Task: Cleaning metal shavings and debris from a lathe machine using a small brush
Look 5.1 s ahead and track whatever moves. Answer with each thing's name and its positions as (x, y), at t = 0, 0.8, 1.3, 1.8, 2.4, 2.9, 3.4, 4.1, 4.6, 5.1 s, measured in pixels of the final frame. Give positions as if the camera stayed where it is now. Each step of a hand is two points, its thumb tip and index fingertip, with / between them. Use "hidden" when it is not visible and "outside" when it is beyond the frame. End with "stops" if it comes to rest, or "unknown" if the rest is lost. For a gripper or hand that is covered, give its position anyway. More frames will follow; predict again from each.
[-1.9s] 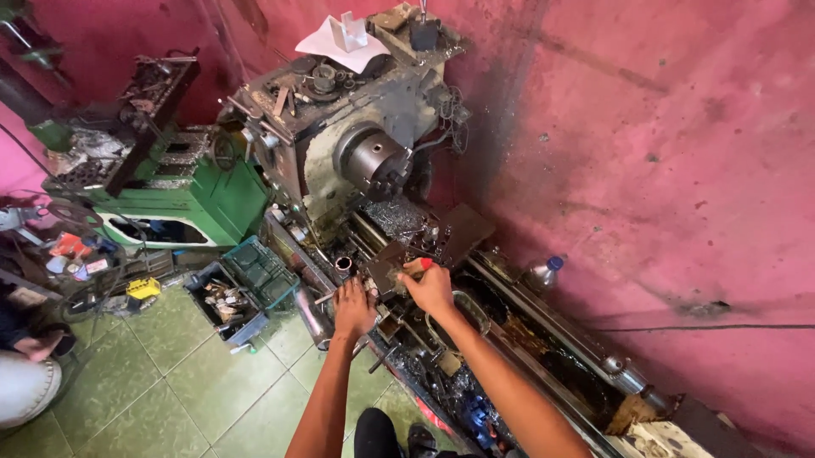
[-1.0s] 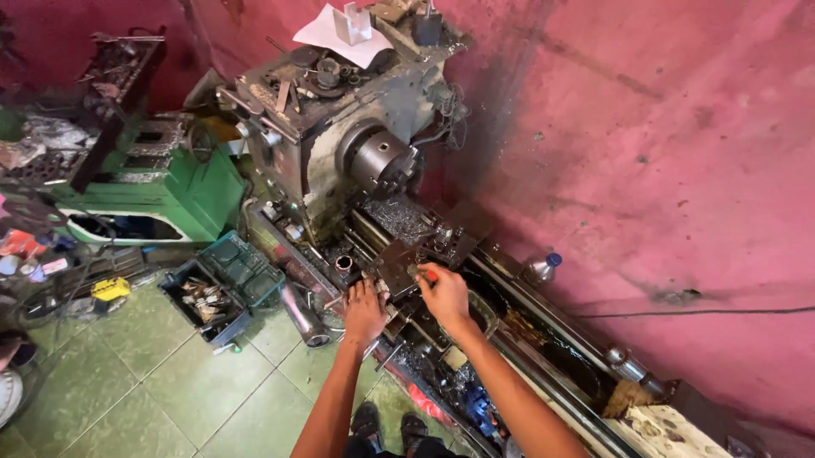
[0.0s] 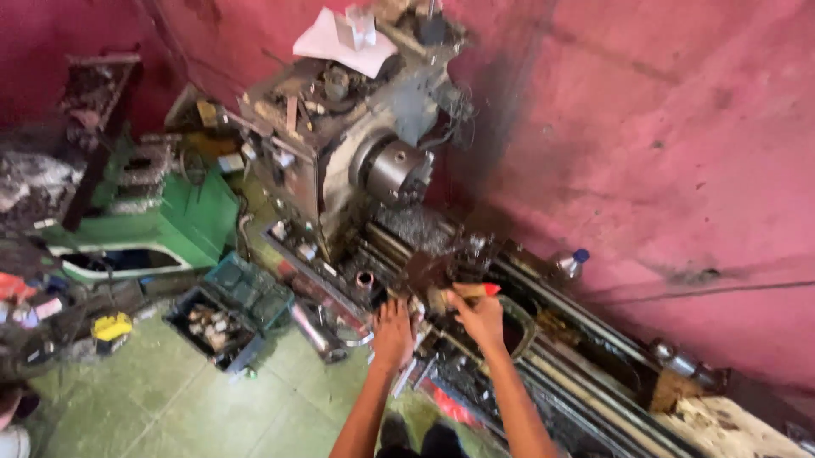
small wooden brush with red-tipped handle: (463, 293) (469, 297) (462, 295) (457, 301) (462, 297) (462, 299) (465, 306) (459, 331) (443, 337) (447, 338)
right hand: (447, 295)/(455, 287) (459, 299)/(462, 293) (441, 297)/(446, 296) (439, 303)/(442, 293) (447, 297)/(453, 294) (442, 302)/(448, 291) (454, 310)/(454, 300) (442, 326)/(450, 318) (443, 338)/(441, 329) (445, 339)/(443, 332)

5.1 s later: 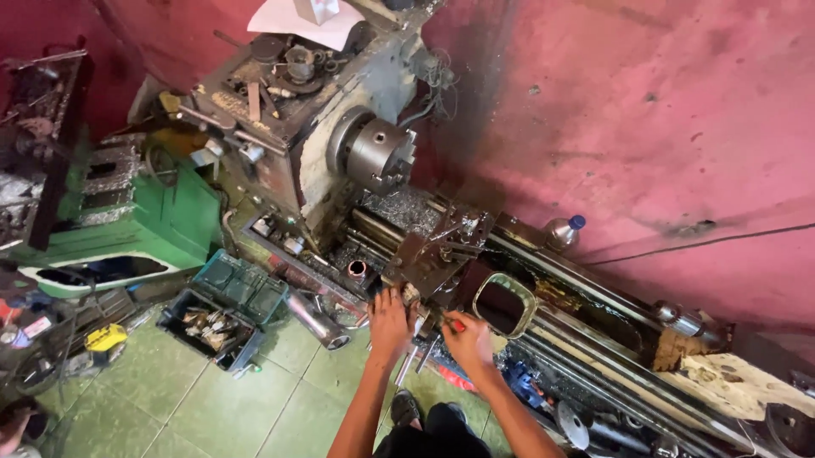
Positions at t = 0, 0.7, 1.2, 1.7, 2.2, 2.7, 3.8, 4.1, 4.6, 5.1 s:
small wooden brush with red-tipped handle: (448, 321) (451, 323) (454, 328) (450, 329) (442, 329) (450, 334) (463, 341) (456, 343) (462, 319) (459, 323)
right hand: (447, 322)/(443, 315) (439, 320)/(444, 308) (438, 318)/(444, 311) (434, 323)/(443, 317) (431, 325)/(438, 314) (437, 330)/(440, 331) (447, 329)/(453, 341) (438, 332)/(446, 339) (450, 318)/(457, 309) (439, 319)/(443, 313)

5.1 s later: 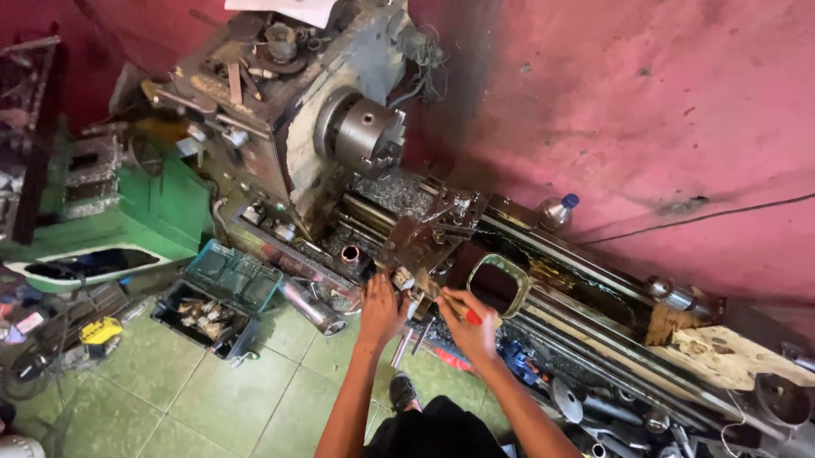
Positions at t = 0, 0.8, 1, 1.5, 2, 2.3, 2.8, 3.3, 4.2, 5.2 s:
small wooden brush with red-tipped handle: (452, 304) (446, 268) (449, 260) (448, 259) (451, 261) (451, 262) (451, 263) (456, 263) (465, 263) (469, 258)
left hand: (410, 297)/(385, 273) (411, 297)/(386, 275) (412, 298)/(386, 274) (412, 301)/(382, 283) (388, 296)/(385, 296) (391, 298)/(385, 295) (396, 303)/(382, 295) (403, 299)/(384, 291) (409, 305)/(380, 279) (403, 291)/(397, 293)
right hand: (432, 301)/(436, 294) (433, 271)/(432, 260) (438, 266)/(438, 255) (440, 263)/(438, 250) (440, 263)/(439, 252) (440, 262)/(441, 252) (443, 266)/(444, 255) (449, 264)/(448, 254) (456, 263)/(456, 253) (462, 263)/(462, 254)

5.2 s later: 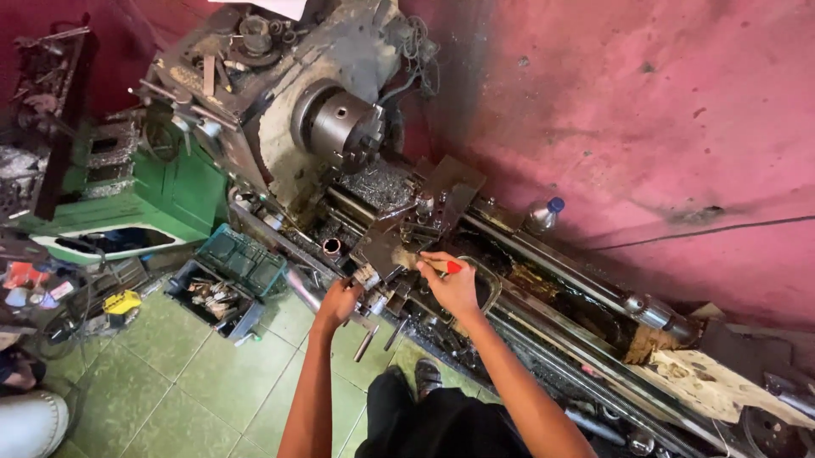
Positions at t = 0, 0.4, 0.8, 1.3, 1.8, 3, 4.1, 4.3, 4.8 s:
small wooden brush with red-tipped handle: (428, 262) (431, 256) (436, 255) (427, 264) (423, 267) (420, 266) (488, 232) (475, 235) (487, 227)
left hand: (367, 289)/(365, 291) (369, 288)/(365, 291) (359, 286)/(356, 289) (365, 286)/(361, 286) (364, 293)/(356, 285) (357, 276)/(361, 291) stops
right hand: (421, 266)/(421, 257) (423, 260)/(422, 250) (428, 257)/(428, 247) (416, 264)/(417, 256) (411, 267)/(413, 256) (410, 271)/(411, 260) (482, 230)/(485, 228) (465, 233)/(467, 228) (475, 225)/(479, 220)

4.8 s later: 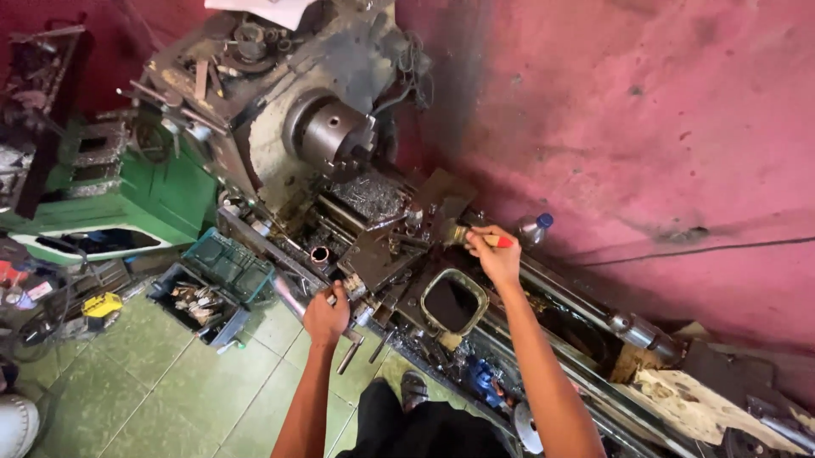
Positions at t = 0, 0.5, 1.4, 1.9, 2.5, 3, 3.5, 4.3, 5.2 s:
small wooden brush with red-tipped handle: (478, 238) (471, 240) (468, 246) (465, 241) (466, 245) (466, 239) (463, 242) (466, 226) (461, 239)
left hand: (345, 283)/(350, 295) (345, 283)/(347, 292) (343, 280)/(345, 288) (352, 256)/(342, 251) (411, 206)/(403, 228) stops
right hand: (466, 235)/(470, 230) (457, 238)/(462, 233) (455, 243)/(459, 240) (451, 239)/(456, 233) (448, 243)/(452, 241) (451, 234)/(456, 231) (445, 238)/(450, 233) (456, 228)/(457, 219) (446, 235)/(452, 230)

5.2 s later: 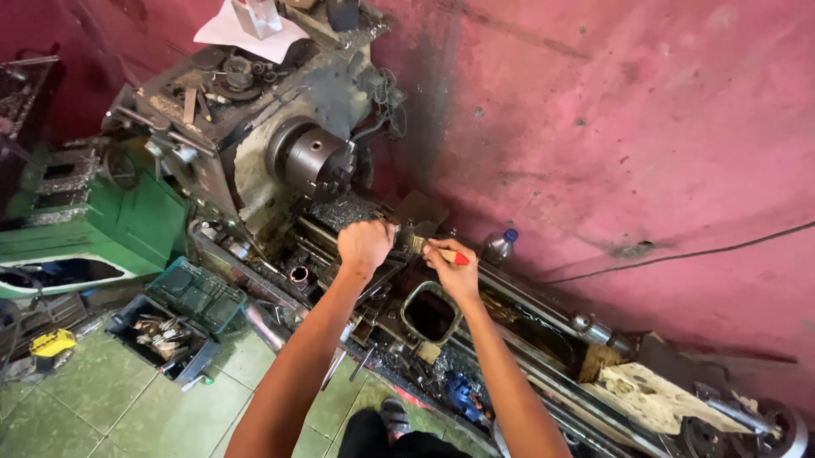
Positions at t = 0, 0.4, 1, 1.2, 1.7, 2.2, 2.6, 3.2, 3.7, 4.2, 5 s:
small wooden brush with red-tipped handle: (437, 252) (434, 250) (438, 249) (436, 250) (436, 247) (432, 248) (425, 242) (429, 238) (422, 213) (427, 209) (428, 208)
right hand: (423, 249)/(428, 245) (422, 247)/(427, 245) (425, 245)/(432, 244) (424, 245)/(432, 243) (424, 243)/(430, 238) (418, 245)/(425, 241) (416, 241)/(416, 235) (423, 242)/(423, 235) (414, 221)/(410, 212) (419, 217)/(415, 209) (421, 217)/(416, 205)

